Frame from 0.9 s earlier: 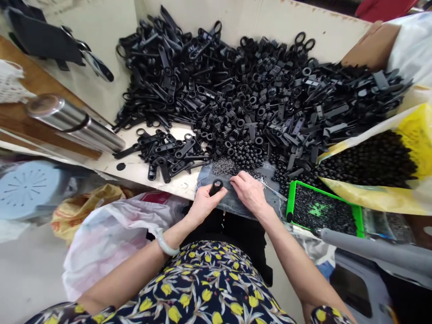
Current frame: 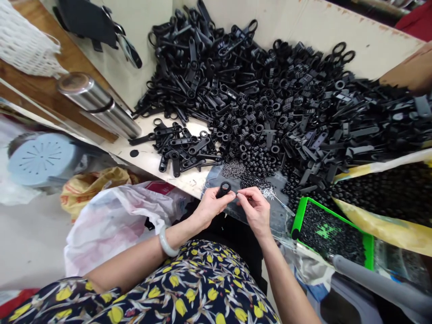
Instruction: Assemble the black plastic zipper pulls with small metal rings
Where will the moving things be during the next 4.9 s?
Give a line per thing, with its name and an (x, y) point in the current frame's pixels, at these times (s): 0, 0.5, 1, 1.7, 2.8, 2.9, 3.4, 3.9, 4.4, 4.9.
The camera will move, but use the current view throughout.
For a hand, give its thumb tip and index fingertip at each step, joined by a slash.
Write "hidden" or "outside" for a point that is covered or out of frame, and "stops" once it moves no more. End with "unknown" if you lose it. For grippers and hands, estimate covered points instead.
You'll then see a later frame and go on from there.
black plastic pull with ring end: (223, 190) (224, 189) (226, 191) (229, 206) (230, 200) stops
left hand: (238, 193)/(232, 199) (239, 194)/(233, 199) (241, 194)/(230, 201) (234, 203)/(237, 201) (233, 205)/(235, 202) stops
right hand: (240, 195)/(238, 195) (240, 199)/(237, 195) (241, 200)/(239, 195) (244, 204)/(242, 200) (235, 206)/(232, 204) stops

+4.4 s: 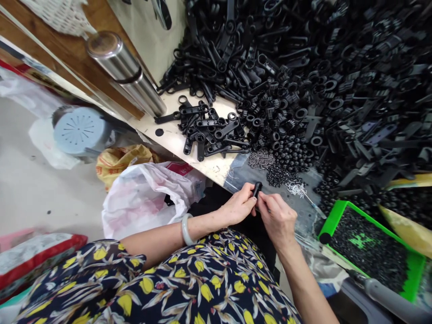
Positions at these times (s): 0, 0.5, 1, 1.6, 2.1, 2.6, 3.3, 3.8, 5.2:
thin metal pick tool: (315, 205) (315, 205) (315, 205) (315, 205) (315, 205) (315, 205) (315, 205) (310, 203) (269, 204)
left hand: (257, 199)/(261, 195) (256, 199)/(259, 194) (256, 201)/(255, 193) (260, 194)/(257, 192) (261, 196)/(258, 189) (263, 198)/(258, 188) (267, 191)/(261, 182) (270, 189)/(262, 185) (281, 200)/(272, 189)
right hand: (261, 197)/(258, 197) (259, 197)/(258, 198) (261, 207)/(255, 194) (259, 211)/(254, 195) (260, 196)/(263, 190) (260, 193)/(262, 188) (267, 189)/(264, 179) (322, 212)/(318, 204) (272, 206)/(263, 212)

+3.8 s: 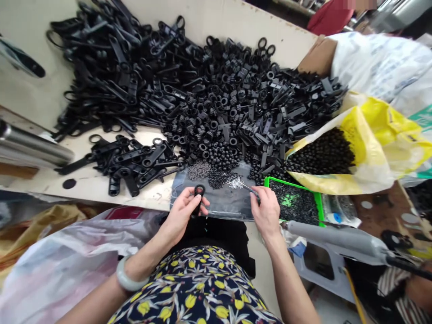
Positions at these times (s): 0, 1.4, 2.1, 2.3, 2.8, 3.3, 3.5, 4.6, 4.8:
thin metal pick tool: (250, 189) (216, 206) (214, 207) (213, 207) (215, 207) (218, 208) (257, 185) stops
left hand: (204, 195)/(201, 193) (216, 200)/(212, 193) (215, 202)/(213, 196) (215, 202)/(213, 197) (213, 200)/(211, 201) (211, 200)/(208, 193) (208, 194)/(208, 193) (206, 189)/(203, 188) (205, 189)/(202, 188)
right hand: (253, 193)/(250, 188) (214, 208)/(212, 216) (212, 211)/(213, 218) (211, 211)/(211, 217) (209, 212)/(208, 218) (222, 209)/(219, 213) (253, 195)/(254, 182) (271, 150)/(269, 148) (274, 134)/(273, 129)

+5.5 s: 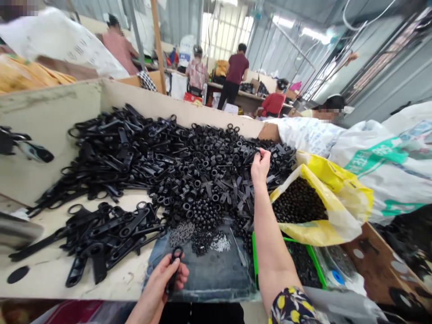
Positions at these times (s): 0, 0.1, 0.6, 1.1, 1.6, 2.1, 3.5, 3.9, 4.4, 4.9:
black plastic pull with ring end: (173, 268) (174, 269) (173, 267) (172, 269) (173, 256) (173, 268) (180, 269) (174, 268) (168, 289) (183, 273)
flat black plastic cover plate: hidden hidden hidden (230, 182) (222, 221) (186, 261) (185, 282) (177, 277) (174, 291) (188, 272)
left hand: (185, 257)/(184, 256) (184, 256)/(184, 256) (184, 255)/(184, 255) (183, 257)/(181, 255) (183, 245)/(182, 242) (189, 254)/(182, 247) (189, 264)/(195, 260) (181, 262)/(188, 262) (167, 288)/(171, 268) (200, 231)/(202, 229)
right hand: (257, 154)/(256, 151) (259, 143)/(258, 141) (252, 166)/(251, 163) (230, 184)/(227, 182) (215, 213)/(207, 208) (201, 273)/(183, 267) (189, 288)/(185, 277) (196, 280)/(199, 277) (181, 293)/(176, 289) (199, 278)/(193, 261)

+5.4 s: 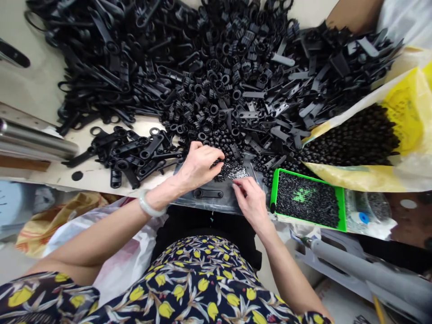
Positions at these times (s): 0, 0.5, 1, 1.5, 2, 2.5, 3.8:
black plastic pull with ring end: (208, 193) (212, 195) (216, 196) (220, 195) (219, 196) stops
gray electric screwdriver: (368, 273) (368, 273) (368, 273) (368, 273) (368, 273) (368, 273) (299, 214)
left hand: (222, 163)/(224, 162) (218, 197)/(221, 190) (220, 196)/(227, 194) (221, 196)/(228, 193) (222, 198)/(227, 194) (222, 196)/(224, 194) (221, 196)/(223, 197)
right hand: (236, 185)/(232, 182) (229, 178)/(229, 178) (231, 194)/(230, 196) (230, 198)/(228, 200) (227, 198)/(226, 201) (226, 197)/(228, 200) (254, 196)/(262, 191)

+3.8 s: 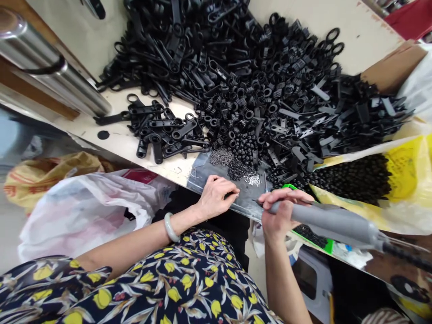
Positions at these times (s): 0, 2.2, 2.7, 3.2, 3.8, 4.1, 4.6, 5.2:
black plastic pull with ring end: (157, 151) (157, 151) (157, 151) (159, 146) (207, 182) (204, 182) (200, 183) (196, 176)
gray electric screwdriver: (331, 221) hidden hidden (342, 248) stops
left hand: (236, 194)/(238, 195) (213, 203)/(215, 200) (130, 187)/(130, 176) (166, 149)/(156, 128) (212, 171)/(212, 164) (208, 170)/(210, 167) (210, 173)/(211, 168) (202, 171)/(203, 163)

